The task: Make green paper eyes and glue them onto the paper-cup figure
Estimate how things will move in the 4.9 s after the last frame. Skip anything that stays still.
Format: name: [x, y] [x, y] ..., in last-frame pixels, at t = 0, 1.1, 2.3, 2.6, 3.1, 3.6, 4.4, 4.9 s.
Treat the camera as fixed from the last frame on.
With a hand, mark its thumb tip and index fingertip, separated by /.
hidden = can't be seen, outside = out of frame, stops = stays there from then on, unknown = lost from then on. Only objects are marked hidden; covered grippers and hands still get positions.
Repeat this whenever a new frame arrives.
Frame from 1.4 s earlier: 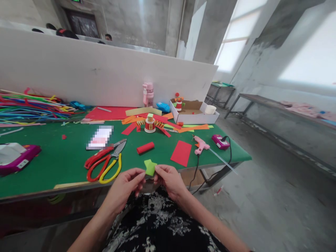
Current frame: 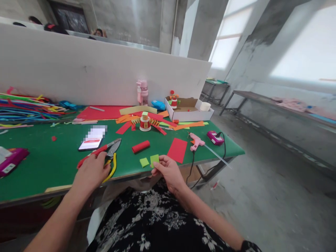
scissors with red and yellow handles: [108, 158] [141, 184] [143, 181] [143, 181] [142, 183] stops
green paper eye piece: [155, 160] [159, 155] [155, 156] stops
left hand: [108, 160]/[106, 158] [140, 189]/[146, 170] [141, 189]/[148, 173] [142, 189]/[147, 172] [139, 192]/[146, 176] [138, 194]/[146, 177] [135, 196]/[143, 174] [139, 195]/[145, 180]
right hand: [152, 160]/[155, 162] [156, 155]/[159, 158] [152, 158]/[153, 164] [152, 159]/[152, 163] [154, 159]/[153, 161] stops

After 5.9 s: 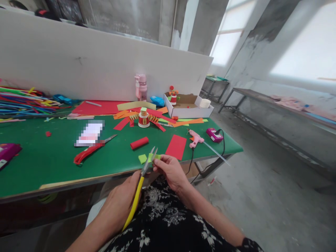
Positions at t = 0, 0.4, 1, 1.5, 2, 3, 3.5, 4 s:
scissors with red and yellow handles: [141, 181] [140, 181] [138, 183] [137, 184] [137, 185] [136, 187] stops
left hand: [138, 188]/[146, 171] [137, 190]/[144, 174] [136, 194]/[143, 177] [135, 196]/[143, 179] [134, 197]/[143, 181] unknown

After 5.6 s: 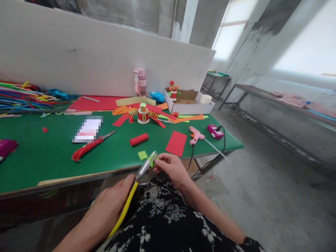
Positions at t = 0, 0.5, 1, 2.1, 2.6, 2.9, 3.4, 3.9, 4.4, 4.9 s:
scissors with red and yellow handles: hidden hidden hidden hidden hidden hidden [105, 165] [108, 156] [99, 158] [99, 158]
green paper eye piece: [154, 160] [156, 159] [155, 161] [156, 161] [157, 161] [158, 161] [165, 152] [158, 144] [144, 142] [141, 143]
green paper eye piece: hidden hidden hidden hidden hidden hidden [165, 152] [158, 144] [147, 145] [150, 142]
right hand: [152, 159]/[154, 162] [153, 157]/[155, 160] [151, 162]/[154, 163] [152, 163]/[154, 164] [152, 163]/[155, 164] [152, 162]/[154, 164] [166, 149]/[166, 153] [157, 144]/[159, 143] [144, 143]/[146, 142] [150, 142]/[149, 140]

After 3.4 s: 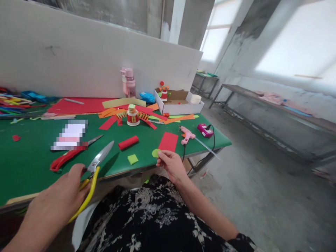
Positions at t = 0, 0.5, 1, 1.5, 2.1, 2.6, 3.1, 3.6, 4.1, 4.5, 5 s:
scissors with red and yellow handles: [90, 173] [94, 163] [84, 167] stops
green paper eye piece: [156, 153] [148, 146] [133, 145] [131, 145] [133, 144] [133, 140] [131, 137] [131, 136] [131, 135] [131, 135] [124, 137]
green paper eye piece: [156, 153] [148, 146] [136, 146] [140, 144] hidden hidden hidden hidden hidden hidden hidden
red paper tube: [129, 143] [129, 143] [129, 143] [129, 143] [131, 137] [140, 136] [140, 137] [138, 137] [137, 137] [138, 138] [131, 132]
left hand: [88, 177]/[85, 176] [95, 162]/[94, 160] [128, 143]/[127, 148] [122, 141]/[122, 145] [130, 147]/[130, 150] [131, 139]/[130, 143] [131, 136]/[126, 140] [131, 136]/[126, 139] [131, 135]/[127, 139] [131, 135]/[127, 139] [123, 136]/[119, 140]
right hand: [156, 151]/[157, 154] [147, 146]/[150, 145] [134, 145]/[136, 144] [140, 144]/[140, 142] [134, 141]/[129, 134] [142, 138]/[144, 136] [140, 138]/[142, 138] [140, 138]/[143, 138] [139, 139]/[143, 138] [139, 140]/[143, 139] [136, 134]/[135, 128]

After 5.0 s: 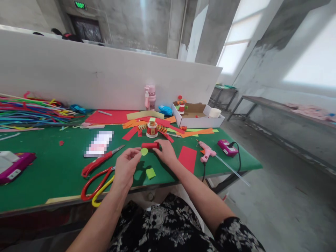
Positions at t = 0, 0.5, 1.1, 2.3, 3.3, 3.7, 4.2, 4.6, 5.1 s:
green paper eye piece: [144, 151] [156, 168] [188, 159] [177, 174] [174, 178] [175, 176] [174, 176] [173, 169] [175, 172]
green paper eye piece: hidden [169, 153] hidden [180, 176] [177, 180] [178, 178] [177, 178] [176, 171] [178, 174]
left hand: [144, 151]/[140, 154] [151, 172]/[150, 173] [177, 153]/[175, 147] [176, 176]/[170, 178] [174, 177]/[169, 179] [178, 178]/[170, 179] [178, 178]/[169, 179] [175, 173]/[169, 175] [177, 174]/[169, 173]
right hand: [154, 148]/[154, 142] [152, 167]/[155, 170] [186, 157]/[187, 158] [178, 168]/[172, 178] [173, 178]/[172, 179] [174, 174]/[172, 177] [177, 173]/[172, 176] [174, 172]/[171, 171] [172, 173]/[173, 175]

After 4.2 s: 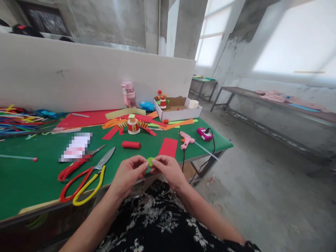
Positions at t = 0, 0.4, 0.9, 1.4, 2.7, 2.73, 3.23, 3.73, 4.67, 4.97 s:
scissors with red and yellow handles: [90, 176] [90, 176] [90, 176] [90, 176] [90, 176] [90, 176] [90, 176] [97, 168] [128, 177] [139, 180]
green paper eye piece: [151, 162] [150, 156] [152, 158] [150, 159] [151, 160] [151, 160] [154, 158] [157, 157] [153, 157] [155, 154]
green paper eye piece: [151, 162] [150, 156] [152, 158] [150, 159] [151, 160] [151, 160] [153, 158] [156, 157] [152, 157] [153, 154]
left hand: [154, 162]/[147, 166] [151, 159]/[148, 162] [153, 160]/[149, 161] [149, 158]/[148, 162] [151, 159]/[149, 162] [151, 159]/[149, 162] [152, 160]/[151, 162] [104, 167]/[104, 168] unknown
right hand: [152, 158]/[151, 163] [150, 158]/[150, 158] [149, 160]/[152, 162] [148, 161]/[150, 160] [149, 159]/[151, 161] [149, 159]/[152, 161] [153, 158]/[154, 159] [156, 156]/[158, 158] [152, 155]/[156, 158] [154, 154]/[158, 156]

